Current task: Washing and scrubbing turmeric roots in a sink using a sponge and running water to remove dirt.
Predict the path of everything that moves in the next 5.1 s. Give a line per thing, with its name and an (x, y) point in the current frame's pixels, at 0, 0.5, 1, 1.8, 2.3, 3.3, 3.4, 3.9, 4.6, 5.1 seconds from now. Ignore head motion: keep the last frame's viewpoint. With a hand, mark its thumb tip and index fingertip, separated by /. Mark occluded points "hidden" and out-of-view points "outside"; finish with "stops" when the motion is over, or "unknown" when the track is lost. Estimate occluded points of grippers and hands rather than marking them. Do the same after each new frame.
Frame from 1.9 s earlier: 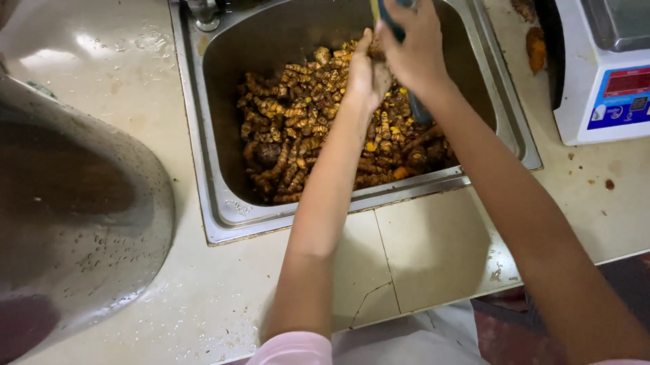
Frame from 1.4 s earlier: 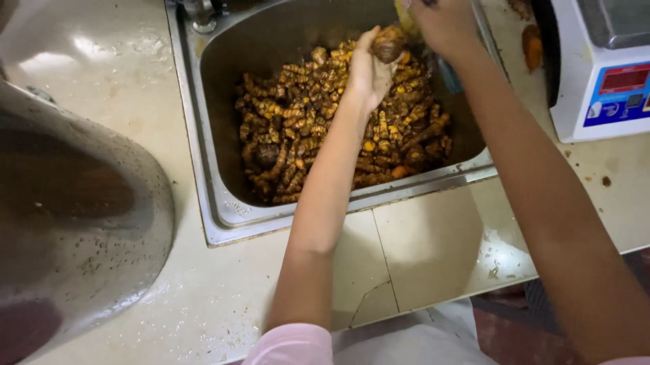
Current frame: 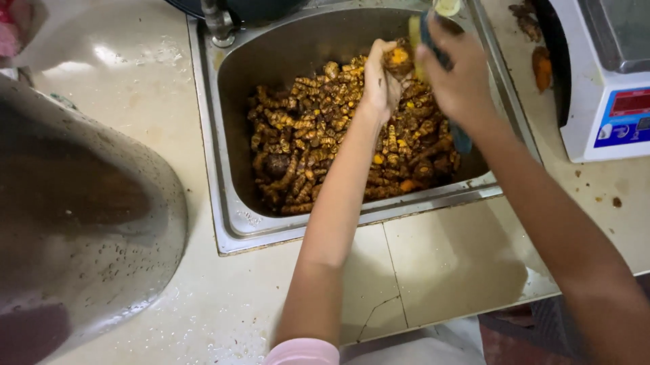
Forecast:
blue scrub brush with yellow head: (439, 73) (437, 54) (430, 73) (420, 102) (437, 56) (445, 53) (463, 57) (414, 75) (447, 99) (444, 101)
thick round turmeric root: (398, 58) (411, 61) (426, 61) (382, 57) (401, 62) (410, 62) (403, 57) (384, 59) (401, 53) (404, 52)
left hand: (389, 40)/(403, 51) (400, 42)/(409, 33) (408, 47)/(443, 58) (369, 49)/(391, 48) (393, 43)/(409, 61) (396, 45)/(416, 58) (390, 44)/(403, 48) (374, 42)/(401, 45) (383, 48)/(404, 45) (390, 43)/(410, 46)
right hand: (421, 49)/(427, 16) (413, 31)/(427, 11) unknown

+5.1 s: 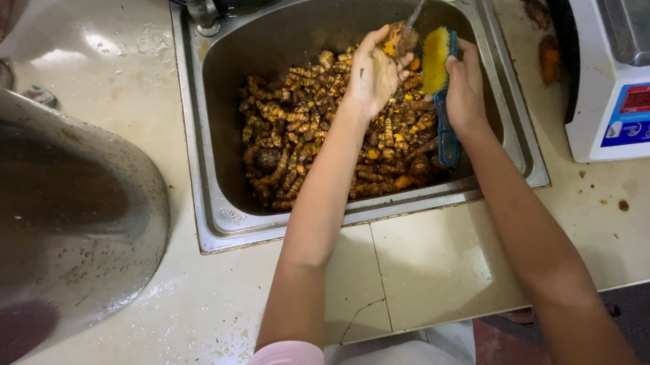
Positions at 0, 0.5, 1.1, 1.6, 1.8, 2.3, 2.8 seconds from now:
blue scrub brush with yellow head: (442, 93) (445, 86) (451, 86) (417, 90) (401, 43) (420, 45) (448, 41)
thick round turmeric root: (399, 40) (408, 29) outside (389, 32) (379, 44) (403, 49) (398, 43)
left hand: (384, 30)/(406, 34) (409, 19)/(407, 25) outside (386, 24)/(419, 37) (370, 26)/(401, 23) (390, 32)/(415, 23) (391, 23)/(413, 30)
right hand: (454, 58)/(447, 42) (452, 51)/(449, 34) (464, 46)/(463, 30) (396, 69)/(413, 29) (391, 16)/outside (396, 15)/outside (424, 4)/outside

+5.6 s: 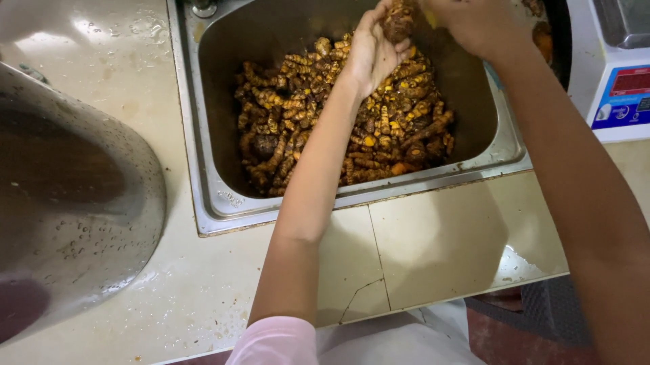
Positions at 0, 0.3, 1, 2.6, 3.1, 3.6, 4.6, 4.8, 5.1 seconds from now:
blue scrub brush with yellow head: (462, 25) (450, 37) (397, 128) stops
thick round turmeric root: (398, 21) (399, 24) (393, 36) (392, 29) (392, 38) (398, 17) (394, 22) (386, 16) (385, 18)
left hand: (382, 7)/(406, 6) (392, 16)/outside (366, 3)/(406, 9) (367, 8)/(393, 1) (370, 6)/(403, 3) (387, 21)/(393, 1) (381, 19)/outside (371, 17)/outside (377, 6)/(390, 6)
right hand: (405, 9)/outside (427, 19)/(446, 2) (403, 29)/(405, 14) unknown

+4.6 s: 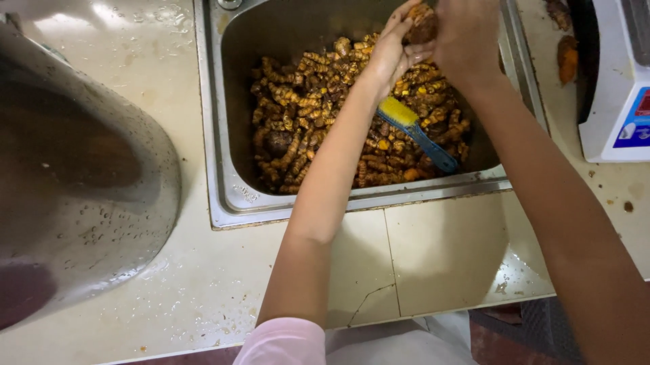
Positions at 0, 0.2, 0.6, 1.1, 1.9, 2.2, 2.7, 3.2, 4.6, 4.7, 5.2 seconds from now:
blue scrub brush with yellow head: (413, 131) (413, 131) (413, 131) (427, 98) (455, 34) (490, 63) (487, 72) (483, 71) (475, 74) (472, 77) (472, 78)
thick round turmeric root: (420, 23) (412, 18) (413, 19) (441, 11) (405, 11) (421, 5) hidden hidden (427, 30) (425, 33) (416, 28)
left hand: (408, 20)/outside (398, 17)/(407, 0) (406, 6)/(419, 7) (428, 13)/(438, 4) (393, 7)/(414, 4) (409, 3)/outside outside unknown

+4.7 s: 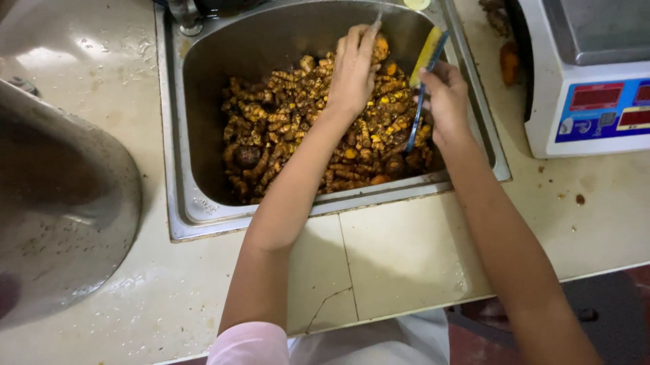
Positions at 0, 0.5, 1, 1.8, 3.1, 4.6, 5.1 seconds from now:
blue scrub brush with yellow head: (424, 83) (423, 85) (421, 83) (383, 88) (413, 75) hidden hidden
thick round turmeric root: (379, 47) (370, 43) (379, 39) (354, 36) (365, 38) (378, 50) (383, 41)
left hand: (364, 61)/(379, 22) (385, 50)/(366, 20) (381, 40)/(376, 24) (340, 33)/(357, 28) (348, 25)/(372, 24) (364, 39)/(388, 28) (375, 36)/(388, 29)
right hand: (423, 68)/(428, 63) (419, 70)/(425, 63) (418, 70)/(423, 63) (372, 80)/(371, 49) (414, 62)/(419, 31) unknown

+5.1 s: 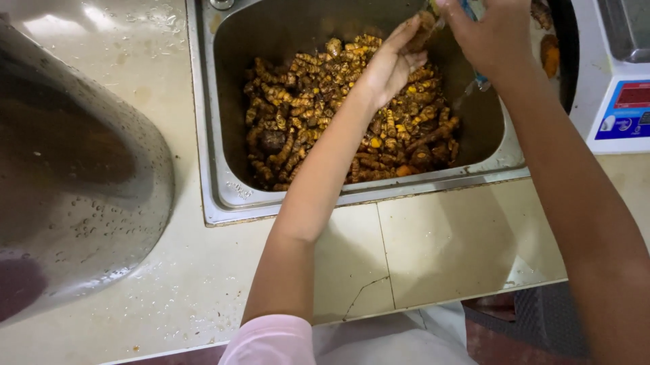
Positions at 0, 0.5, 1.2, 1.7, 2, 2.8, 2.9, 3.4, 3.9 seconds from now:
blue scrub brush with yellow head: hidden (463, 31) (452, 76) (433, 111) stops
thick round turmeric root: (420, 30) (400, 26) (406, 27) (409, 36) (400, 35) (400, 32) stops
left hand: (414, 24)/(426, 18) (390, 18)/(409, 11) (389, 14)/(425, 24) (397, 20)/(419, 38) (393, 17)/(407, 40) (385, 16)/(413, 25) (383, 17)/(413, 29) (383, 16)/(409, 33) (382, 14)/(407, 27)

